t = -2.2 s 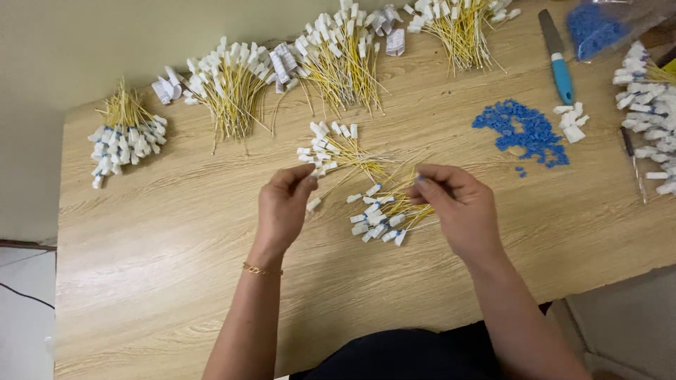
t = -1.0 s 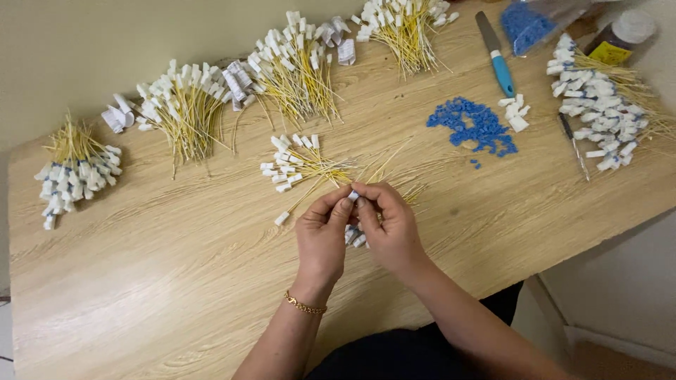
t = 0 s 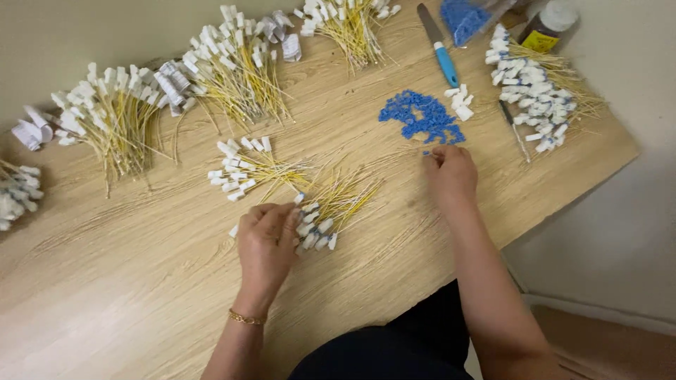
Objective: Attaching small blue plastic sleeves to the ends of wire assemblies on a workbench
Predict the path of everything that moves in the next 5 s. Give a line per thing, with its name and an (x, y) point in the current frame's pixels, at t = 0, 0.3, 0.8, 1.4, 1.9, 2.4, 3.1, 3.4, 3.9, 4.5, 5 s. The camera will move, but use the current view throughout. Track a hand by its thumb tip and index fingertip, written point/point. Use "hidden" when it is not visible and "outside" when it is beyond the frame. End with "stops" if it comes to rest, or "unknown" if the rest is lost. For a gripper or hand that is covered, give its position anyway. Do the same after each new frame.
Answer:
yellow wire assembly with white connector: (263, 198) (264, 200) (262, 194) (320, 163) (318, 179) (327, 180) (303, 193) (303, 193) (303, 193) hidden hidden
yellow wire assembly with white connector: hidden hidden hidden hidden hidden hidden (268, 182) (268, 182) (277, 181) (295, 165) (322, 170)
small blue plastic sleeve: (427, 154) (428, 154) (387, 169) (302, 203) (300, 210) (308, 205) hidden hidden hidden hidden hidden
small blue plastic sleeve: (426, 156) (426, 156) (426, 156) (426, 156) (426, 156) (426, 156) (427, 150) (418, 157) (340, 187) (291, 198) (300, 203)
left hand: (295, 214)/(294, 206) (244, 227)/(230, 213) (230, 223)/(233, 213) (290, 208)/(302, 196) (291, 209)/(307, 199) (301, 208)/(315, 202) (237, 200)/(232, 188) (253, 192)/(245, 186) (253, 201)/(250, 191) (266, 206)/(258, 192) (305, 213)/(297, 197)
right hand: (431, 158)/(436, 154) (431, 155)/(439, 157) (415, 162)/(423, 167) (318, 198)/(315, 190) (312, 208)/(303, 198) (323, 215)/(311, 197) (427, 155)/(425, 151) (419, 161)/(418, 158) (345, 192)/(346, 183) (298, 204)/(297, 194) (304, 200)/(302, 190)

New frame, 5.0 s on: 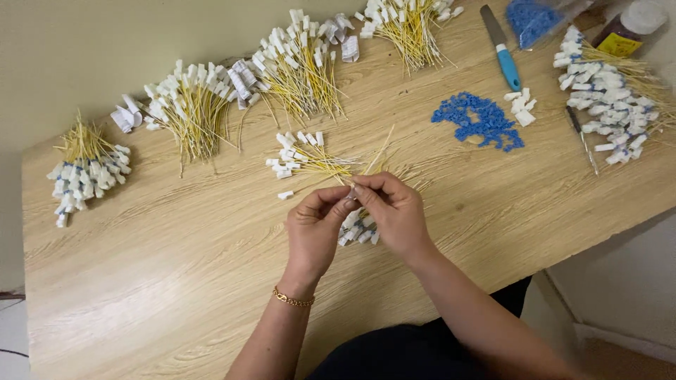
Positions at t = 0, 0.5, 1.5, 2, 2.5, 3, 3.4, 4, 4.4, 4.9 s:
yellow wire assembly with white connector: (318, 183) (318, 183) (318, 183) (318, 183) (317, 181) (317, 150) (374, 147) (375, 162) (381, 164) (357, 182)
small blue plastic sleeve: (353, 188) (360, 190) (367, 190) hidden hidden hidden hidden hidden hidden hidden
small blue plastic sleeve: hidden hidden hidden (483, 150) (443, 160) (394, 172) (353, 188) (353, 189) (359, 192) hidden
left hand: (353, 202)/(347, 186) (359, 201)/(354, 188) (365, 198)/(358, 189) (341, 212)/(342, 201) (290, 201)/(284, 192) (298, 198)/(298, 190) (351, 201)/(352, 188) (347, 196)/(351, 184) (358, 198)/(359, 191) (318, 194)/(317, 184)
right hand: (355, 188)/(354, 179) (365, 186)/(360, 181) (373, 194)/(367, 183) (479, 158)/(482, 151) (482, 148)/(481, 145) (395, 182)/(396, 173) (355, 189)/(355, 182) (360, 202)/(352, 183) (369, 199)/(364, 188) (457, 142)/(464, 143)

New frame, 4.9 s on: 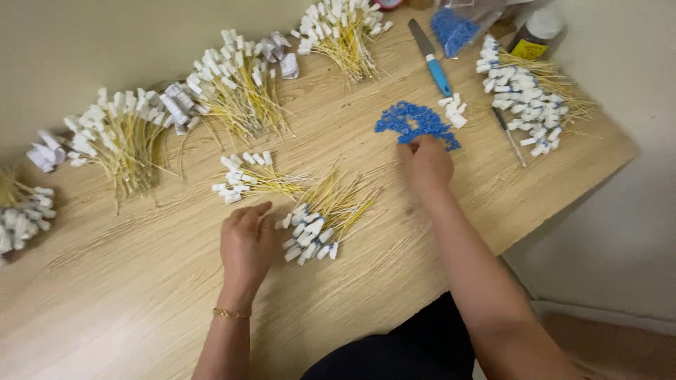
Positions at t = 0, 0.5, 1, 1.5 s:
small blue plastic sleeve: (410, 144) (413, 146) (398, 164) (385, 177)
left hand: (274, 214)/(271, 203) (234, 197)/(223, 189) (231, 182)/(228, 178) (225, 190)/(229, 187)
right hand: (405, 147)/(411, 147) (415, 148)/(418, 149) (400, 171)/(399, 163) (390, 180)/(387, 175)

